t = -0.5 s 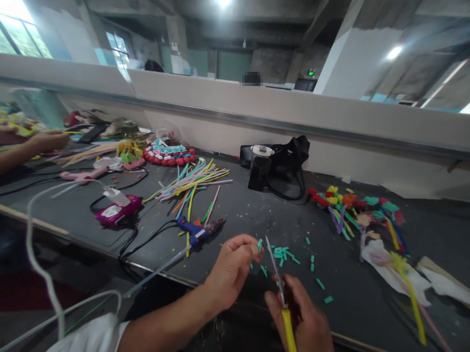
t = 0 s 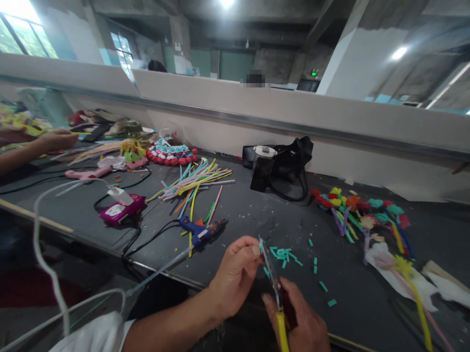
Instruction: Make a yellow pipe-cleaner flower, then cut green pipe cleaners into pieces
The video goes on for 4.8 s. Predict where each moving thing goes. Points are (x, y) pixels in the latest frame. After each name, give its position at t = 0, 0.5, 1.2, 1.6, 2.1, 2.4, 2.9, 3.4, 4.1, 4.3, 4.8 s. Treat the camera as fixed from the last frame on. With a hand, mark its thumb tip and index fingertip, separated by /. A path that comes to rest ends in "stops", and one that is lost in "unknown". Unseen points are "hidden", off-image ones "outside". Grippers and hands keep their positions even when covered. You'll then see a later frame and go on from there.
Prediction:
yellow-handled scissors: (278, 301) (288, 296) (351, 298) (343, 299) (327, 281) (309, 275) (308, 279) (282, 297) stops
short green pipe-cleaner piece: (261, 244) (268, 251) hidden hidden hidden hidden hidden hidden hidden hidden hidden
short green pipe-cleaner piece: hidden hidden hidden hidden (282, 253) (278, 250) (270, 245) (260, 239) stops
left hand: (260, 250)/(261, 252) (267, 255)/(267, 258) (273, 248)/(272, 249) (276, 247)/(276, 249) (280, 252)/(279, 254) (279, 278)/(280, 278) (279, 283)/(281, 285) (263, 245)/(261, 244) (267, 248)/(262, 248) stops
right hand: (269, 297)/(273, 283) (275, 291)/(277, 284) (331, 289)/(327, 282) (325, 291)/(319, 281) (308, 275)/(306, 263) (289, 270)/(293, 258) (288, 271)/(293, 261) (274, 293)/(279, 277) (277, 297)/(280, 282) stops

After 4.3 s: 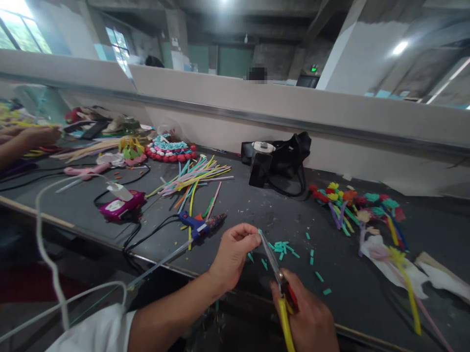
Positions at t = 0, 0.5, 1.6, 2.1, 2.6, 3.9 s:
yellow-handled scissors: (281, 290) (279, 290) (303, 300) (309, 288) (285, 294) (296, 291)
short green pipe-cleaner piece: (259, 233) (259, 233) hidden hidden (260, 236) (275, 259)
left hand: (263, 239)/(259, 239) (262, 239)/(259, 238) (277, 296)/(277, 293) (284, 291)/(280, 293) (263, 243)/(261, 243) (273, 268)/(272, 268)
right hand: (275, 287)/(278, 274) (272, 286)/(276, 272) (286, 286)/(288, 274) (299, 277)/(296, 269) (274, 289)/(279, 274) (282, 285)/(288, 274)

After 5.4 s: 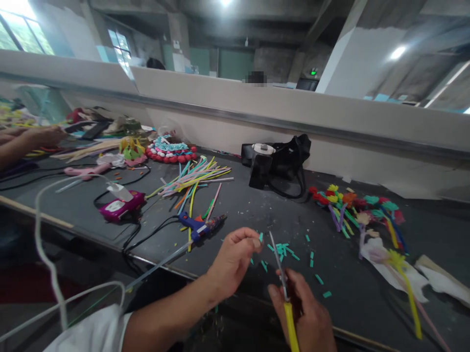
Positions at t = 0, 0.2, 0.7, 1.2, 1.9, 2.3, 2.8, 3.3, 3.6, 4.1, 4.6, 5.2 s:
yellow-handled scissors: (286, 295) (279, 297) (277, 298) (276, 298) (308, 306) (326, 308) (363, 330) (368, 331) (351, 309) (317, 284) (306, 281) (280, 296)
left hand: (259, 245)/(258, 245) (259, 244)/(257, 245) (260, 245)/(259, 246) (260, 246)/(259, 246) (270, 268)/(272, 271) (263, 256)/(269, 258) (266, 255)/(272, 255) (286, 261)/(285, 264) (290, 266)/(292, 269) (282, 279)/(283, 282) (276, 275)/(275, 278) (262, 243)/(258, 244)
right hand: (274, 290)/(280, 275) (268, 293)/(275, 278) (268, 294)/(273, 279) (266, 294)/(271, 281) (290, 290)/(296, 277) (305, 294)/(308, 282) (341, 309)/(338, 295) (344, 311)/(342, 296) (330, 295)/(329, 281) (295, 272)/(299, 259) (289, 269)/(291, 259) (275, 290)/(275, 274)

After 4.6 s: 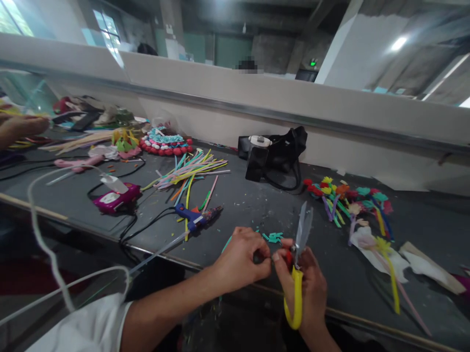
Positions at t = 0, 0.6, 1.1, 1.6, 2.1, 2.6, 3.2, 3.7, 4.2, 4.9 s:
yellow-handled scissors: (297, 265) (272, 279) (272, 279) (272, 281) (272, 282) (292, 291) (300, 301) (300, 288) (289, 278) (273, 279)
short green pipe-cleaner piece: hidden (253, 222) (254, 224) (255, 225) (255, 225) (272, 257) (273, 277) (275, 275) (265, 237) (255, 226)
left hand: (269, 260)/(268, 263) (255, 230)/(252, 231) (257, 232)/(254, 233) (257, 234)/(253, 235) (258, 235)/(255, 236) (270, 267)/(268, 265) (267, 287)/(269, 283) (269, 280)/(270, 278) (267, 248)/(265, 250) (257, 232)/(254, 232)
right hand: (281, 255)/(283, 246) (267, 274)/(268, 260) (266, 274)/(269, 261) (266, 277)/(266, 265) (267, 278)/(268, 265) (277, 278)/(284, 265) (280, 281)/(283, 270) (286, 272)/(289, 264) (276, 267)/(281, 256) (268, 274)/(271, 262)

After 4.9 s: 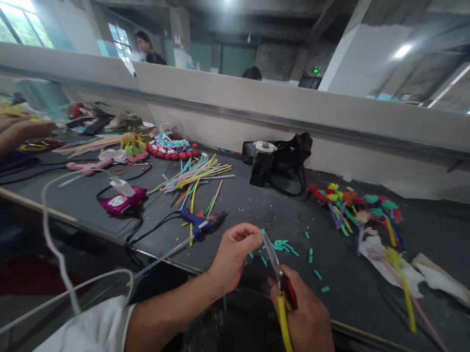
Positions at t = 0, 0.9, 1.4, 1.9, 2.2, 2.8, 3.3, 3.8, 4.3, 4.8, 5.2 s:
yellow-handled scissors: (281, 288) (288, 291) (309, 303) (312, 289) (310, 288) (278, 287) (277, 287) (277, 288) (292, 305) outside outside
left hand: (265, 239)/(262, 239) (270, 246)/(267, 247) (277, 295)/(278, 290) (277, 281)/(278, 282) (274, 278)/(276, 280) (262, 237)/(260, 237) (262, 237)/(259, 237) (262, 237)/(260, 238) (261, 235)/(261, 239) (266, 250)/(270, 251) (326, 276)/(328, 283)
right hand: (275, 283)/(278, 270) (278, 283)/(284, 272) (291, 285)/(293, 271) (295, 277)/(297, 266) (291, 273)/(294, 262) (271, 281)/(276, 266) (271, 280)/(274, 268) (272, 280)/(272, 275) (277, 291)/(280, 283) (286, 332)/(282, 326) (312, 345)/(310, 328)

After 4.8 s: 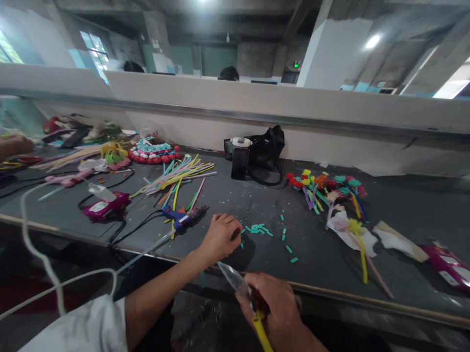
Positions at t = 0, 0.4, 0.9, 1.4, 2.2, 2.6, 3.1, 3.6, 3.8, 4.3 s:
yellow-handled scissors: (253, 311) (273, 313) (269, 294) (255, 260) (250, 264) (249, 264) (252, 261) (257, 261) (258, 263) (252, 260)
short green pipe-cleaner piece: (289, 248) (290, 249) (273, 225) (232, 217) (233, 218) (233, 219) hidden hidden hidden (230, 219)
left hand: (238, 235)/(242, 235) (289, 250)/(291, 255) (274, 229)/(274, 231) (229, 219)/(227, 220) (228, 222)/(226, 223) (227, 223)/(226, 223) (232, 241)/(232, 244) (241, 254)/(241, 255) (239, 255)/(242, 257) (224, 223)/(222, 225)
right hand: (246, 296)/(243, 292) (262, 300)/(260, 286) (259, 279)/(261, 269) (249, 255)/(253, 245) (245, 261)/(249, 250) (247, 261)/(248, 249) (241, 252)/(250, 243) (250, 250)/(252, 241) (250, 252)/(250, 244) (243, 253)/(251, 243)

